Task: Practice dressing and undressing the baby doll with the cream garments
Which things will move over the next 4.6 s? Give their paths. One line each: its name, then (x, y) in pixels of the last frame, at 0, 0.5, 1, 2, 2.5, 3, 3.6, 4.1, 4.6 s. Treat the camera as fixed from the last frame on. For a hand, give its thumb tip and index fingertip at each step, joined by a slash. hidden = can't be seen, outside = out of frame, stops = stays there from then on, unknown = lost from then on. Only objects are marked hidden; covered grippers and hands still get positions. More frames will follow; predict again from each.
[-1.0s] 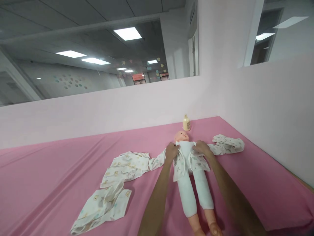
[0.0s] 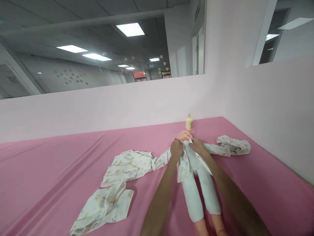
left hand: (179, 144)/(180, 143) (182, 142)/(183, 144) (184, 142)/(185, 144) (182, 143)/(182, 145) (183, 143)/(181, 146) (186, 147)/(184, 148) (182, 144)/(183, 145) (183, 140)/(184, 141) (187, 142)/(188, 144)
right hand: (192, 144)/(191, 146) (190, 140)/(188, 144) (189, 139)/(186, 142) (186, 145)/(181, 144) (185, 144)/(183, 148) (188, 146)/(192, 147) (195, 145)/(194, 147) (195, 140)/(194, 143) (191, 140)/(189, 142)

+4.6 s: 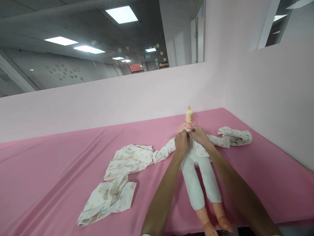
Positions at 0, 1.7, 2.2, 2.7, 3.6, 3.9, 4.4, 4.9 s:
left hand: (187, 134)/(188, 136) (187, 134)/(188, 135) (183, 147)/(180, 151) (184, 148)/(187, 148) (187, 152)/(190, 152) (187, 152)/(189, 154) (187, 152)/(189, 152) (187, 152)/(189, 150)

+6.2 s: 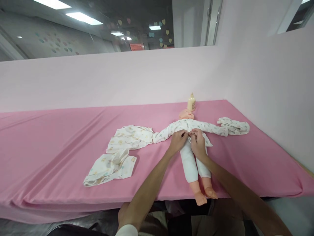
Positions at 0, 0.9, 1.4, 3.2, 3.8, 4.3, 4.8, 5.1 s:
cream patterned baby shirt: (188, 127) (189, 125) (191, 124) (194, 144) stops
cream patterned baby pants: (235, 126) (235, 126) (235, 126) (242, 116) (194, 158) (203, 157) (209, 167) (210, 165)
left hand: (187, 132)/(189, 139) (187, 132)/(188, 137) (186, 142)/(188, 140) (189, 148)/(190, 146) (200, 163)/(194, 147) (197, 157)/(198, 147) (204, 150)/(204, 146) (187, 152)/(188, 148)
right hand: (194, 136)/(191, 131) (189, 136)/(188, 134) (193, 140)/(192, 133) (257, 112)/(256, 111) (214, 161)/(206, 141) (222, 133)/(218, 132) (209, 159)/(206, 143) (232, 129)/(225, 133)

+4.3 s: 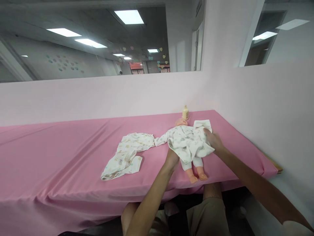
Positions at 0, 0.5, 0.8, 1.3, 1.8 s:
cream patterned baby pants: (190, 144) (193, 147) (193, 146) (198, 132) (191, 143)
left hand: (186, 142)/(187, 138) (190, 137)/(191, 137) (180, 141)/(181, 140) (172, 110)/(173, 108) (194, 110)/(195, 107)
right hand: (204, 130)/(202, 131) (194, 144)/(192, 136) (206, 125)/(202, 129) (214, 113)/(213, 115) (190, 122)/(191, 122)

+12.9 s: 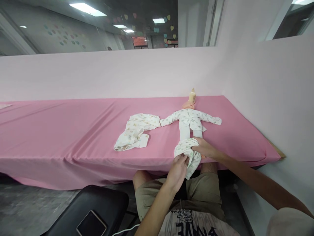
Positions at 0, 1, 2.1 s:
left hand: (188, 155)/(188, 153) (187, 155)/(184, 155) (186, 155)/(184, 145)

